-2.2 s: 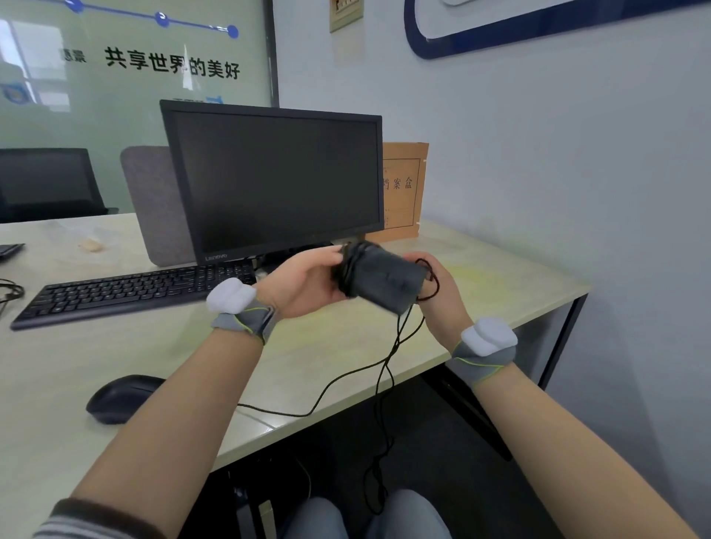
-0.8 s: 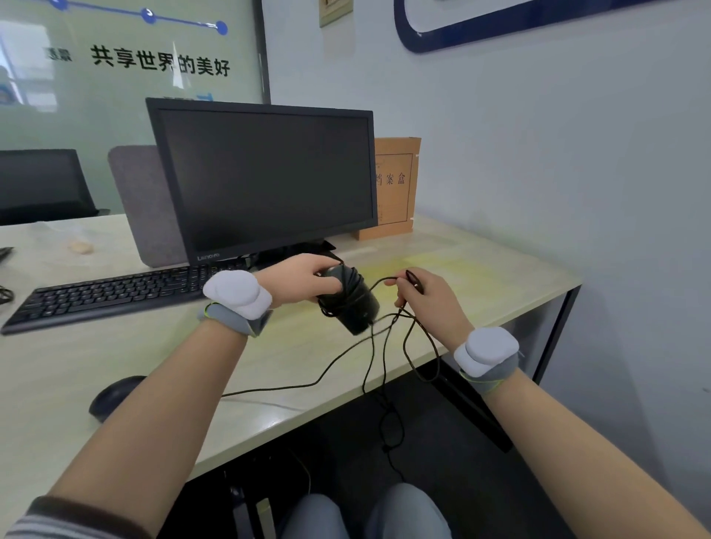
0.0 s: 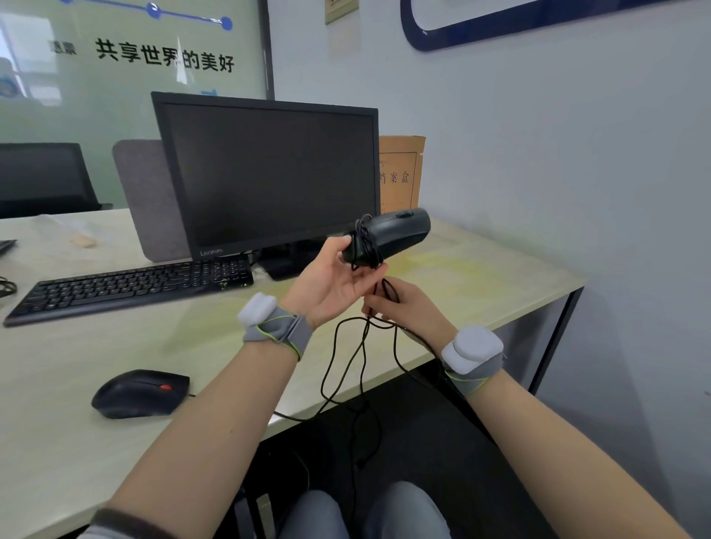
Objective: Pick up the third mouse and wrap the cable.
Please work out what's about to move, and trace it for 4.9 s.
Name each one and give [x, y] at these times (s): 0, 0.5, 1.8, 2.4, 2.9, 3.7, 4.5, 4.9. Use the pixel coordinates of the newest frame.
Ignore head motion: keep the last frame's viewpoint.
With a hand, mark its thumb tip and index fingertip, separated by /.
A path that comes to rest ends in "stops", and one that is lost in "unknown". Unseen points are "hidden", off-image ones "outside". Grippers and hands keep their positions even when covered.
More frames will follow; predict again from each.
all-black wired mouse: [387, 236] [347, 190] [321, 205] [268, 222] [338, 235] [364, 240] [394, 231] [439, 238]
left hand: [356, 238]/[375, 240] [318, 197]/[331, 198] [292, 215]/[306, 217] [241, 228]/[256, 231] [306, 235]/[318, 238] [332, 241]/[346, 244] [367, 240]/[379, 242] [403, 249]/[419, 247]
right hand: [366, 298]/[363, 297] [429, 353]/[432, 366] [390, 366]/[390, 369] [404, 362]/[410, 387] [421, 356]/[428, 373] [442, 266]/[431, 286] [457, 216]/[427, 227] [440, 240]/[431, 236]

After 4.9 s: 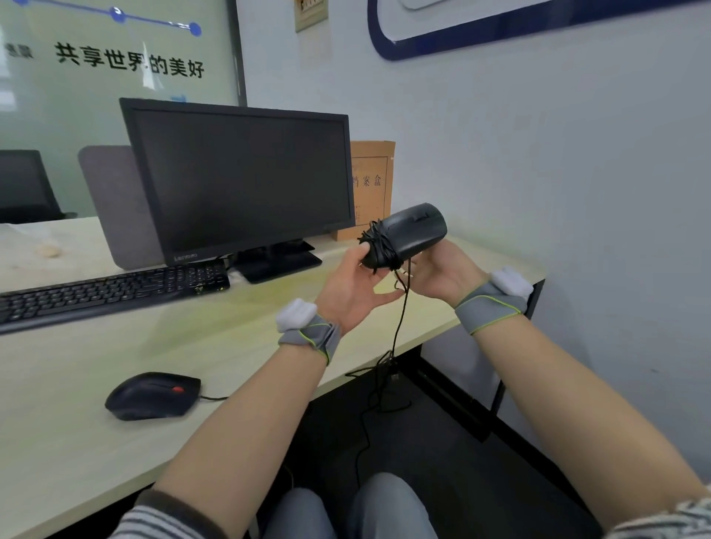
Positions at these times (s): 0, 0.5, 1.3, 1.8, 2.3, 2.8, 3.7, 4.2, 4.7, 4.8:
all-black wired mouse: [404, 235] [390, 235] [325, 227] [314, 223] [314, 222] [318, 223] [355, 228] [381, 238] [338, 240] [333, 245]
left hand: [371, 245]/[386, 243] [356, 243]/[377, 239] [301, 236]/[310, 239] [290, 232]/[299, 237] [289, 230]/[299, 235] [294, 231]/[304, 236] [330, 232]/[338, 233] [351, 238]/[363, 242] [329, 239]/[326, 224] [329, 246]/[319, 226]
right hand: [406, 236]/[398, 233] [412, 238]/[388, 250] [352, 340]/[355, 335] [372, 306]/[370, 293] [372, 314]/[364, 313] [380, 311]/[366, 307] [373, 268]/[360, 267] [345, 281]/[340, 284] [358, 277]/[340, 272] [361, 248]/[348, 251]

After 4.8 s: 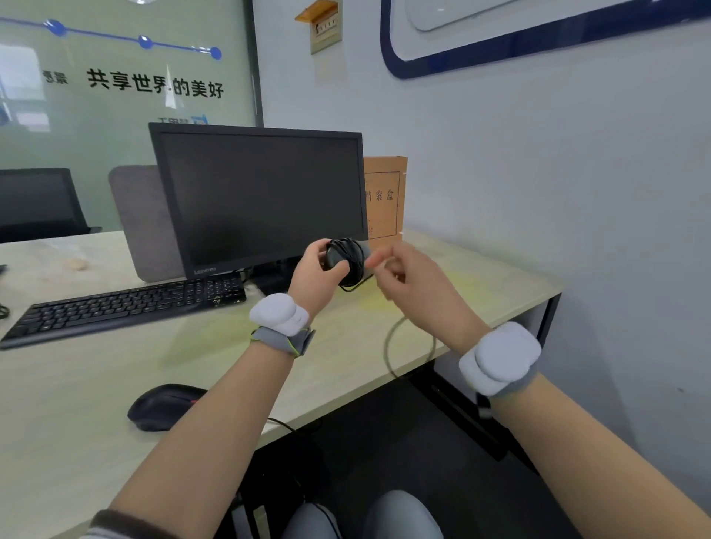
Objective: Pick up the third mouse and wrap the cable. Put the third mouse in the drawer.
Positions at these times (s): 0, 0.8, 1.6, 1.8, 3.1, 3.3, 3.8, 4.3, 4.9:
all-black wired mouse: [348, 260] [392, 237] [387, 325] [394, 292] [314, 376] [276, 425] outside outside outside
left hand: [344, 261]/[334, 242] [360, 244]/[367, 240] [367, 316]/[379, 293] [362, 287]/[377, 269] [296, 329]/[318, 322] [259, 367]/[285, 371] outside outside [214, 503]/[223, 514]
right hand: [376, 265]/[364, 268] [378, 288]/[379, 299] [393, 267]/[397, 282] [401, 291]/[401, 293] [326, 346]/[305, 310] [295, 386]/[280, 373] outside outside [210, 507]/[211, 517]

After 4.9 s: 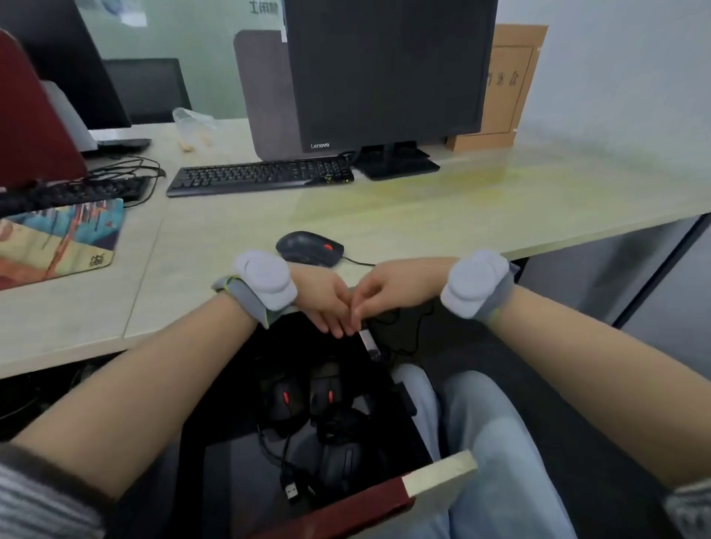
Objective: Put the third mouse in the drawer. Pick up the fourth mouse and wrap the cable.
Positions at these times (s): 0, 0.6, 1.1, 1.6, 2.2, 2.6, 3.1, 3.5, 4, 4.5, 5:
black wired mouse with red wheel: [310, 249] [322, 246] [439, 126] [492, 69] [485, 105] [539, 58] [498, 53] [485, 121] [525, 63] [501, 145] [479, 62]
left hand: [353, 317]/[359, 326] [323, 258]/[322, 246] [441, 99]/[453, 127] [480, 75]/[500, 79] [486, 105]/[477, 71] [495, 66]/[509, 67] [485, 54]/[475, 33] [478, 115]/[489, 93] [489, 52]/[516, 59] [489, 112]/[497, 123] [461, 60]/[453, 59]
right hand: [355, 313]/[354, 323] [380, 259]/[383, 261] [468, 188]/[459, 196] [467, 198]/[459, 210] [573, 102]/[560, 96] [548, 91]/[536, 101] [464, 187]/[447, 182] [531, 63]/[531, 80] [508, 107]/[510, 123] [541, 125]/[525, 124] [481, 178]/[466, 187]

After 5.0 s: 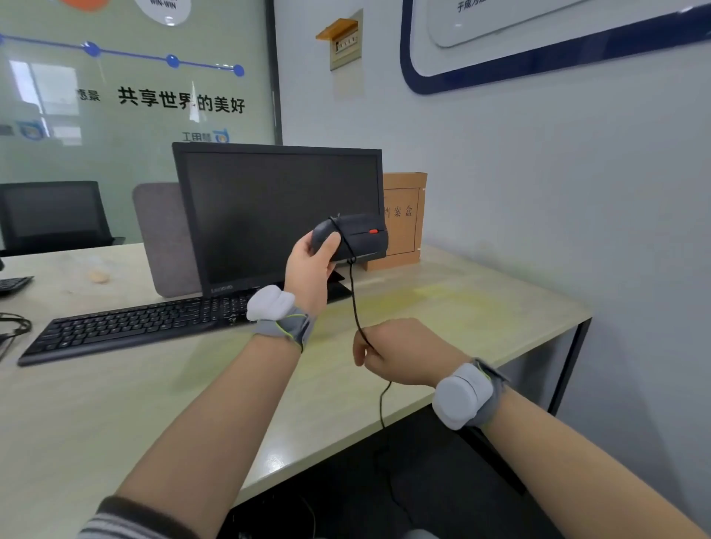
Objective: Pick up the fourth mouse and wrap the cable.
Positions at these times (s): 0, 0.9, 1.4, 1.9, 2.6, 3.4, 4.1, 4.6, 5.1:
black wired mouse with red wheel: [350, 238] [399, 253] [344, 280] [403, 311] [365, 306] [331, 287] [367, 255] [331, 291] [358, 257]
left hand: [333, 237]/[330, 231] [356, 237]/[382, 238] [348, 269]/[335, 257] [373, 274]/[394, 284] [359, 280]/[365, 270] [322, 274]/[319, 264] [325, 238]/[352, 241] [321, 263]/[319, 249] [317, 243]/[340, 246]
right hand: [365, 348]/[354, 354] [379, 319]/[377, 329] [368, 289]/[351, 301] [403, 284]/[390, 281] [380, 276]/[372, 286] [346, 304]/[343, 317] [376, 274]/[380, 275] [361, 266]/[357, 285] [344, 320]/[336, 331]

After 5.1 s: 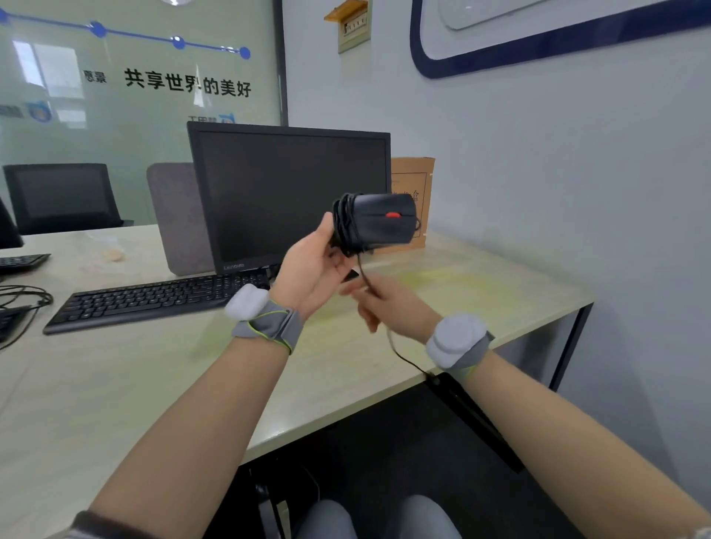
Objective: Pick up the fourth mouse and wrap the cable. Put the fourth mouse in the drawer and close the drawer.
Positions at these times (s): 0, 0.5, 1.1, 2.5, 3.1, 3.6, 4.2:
black wired mouse with red wheel: [374, 221] [319, 321] [323, 299] outside outside outside hidden
left hand: [331, 217]/[353, 219] [317, 289]/[327, 280] [299, 269]/[309, 266] outside outside outside [180, 534]/[195, 469]
right hand: [355, 291]/[348, 301] [353, 280]/[348, 281] [327, 348]/[321, 347] outside outside outside [206, 526]/[219, 430]

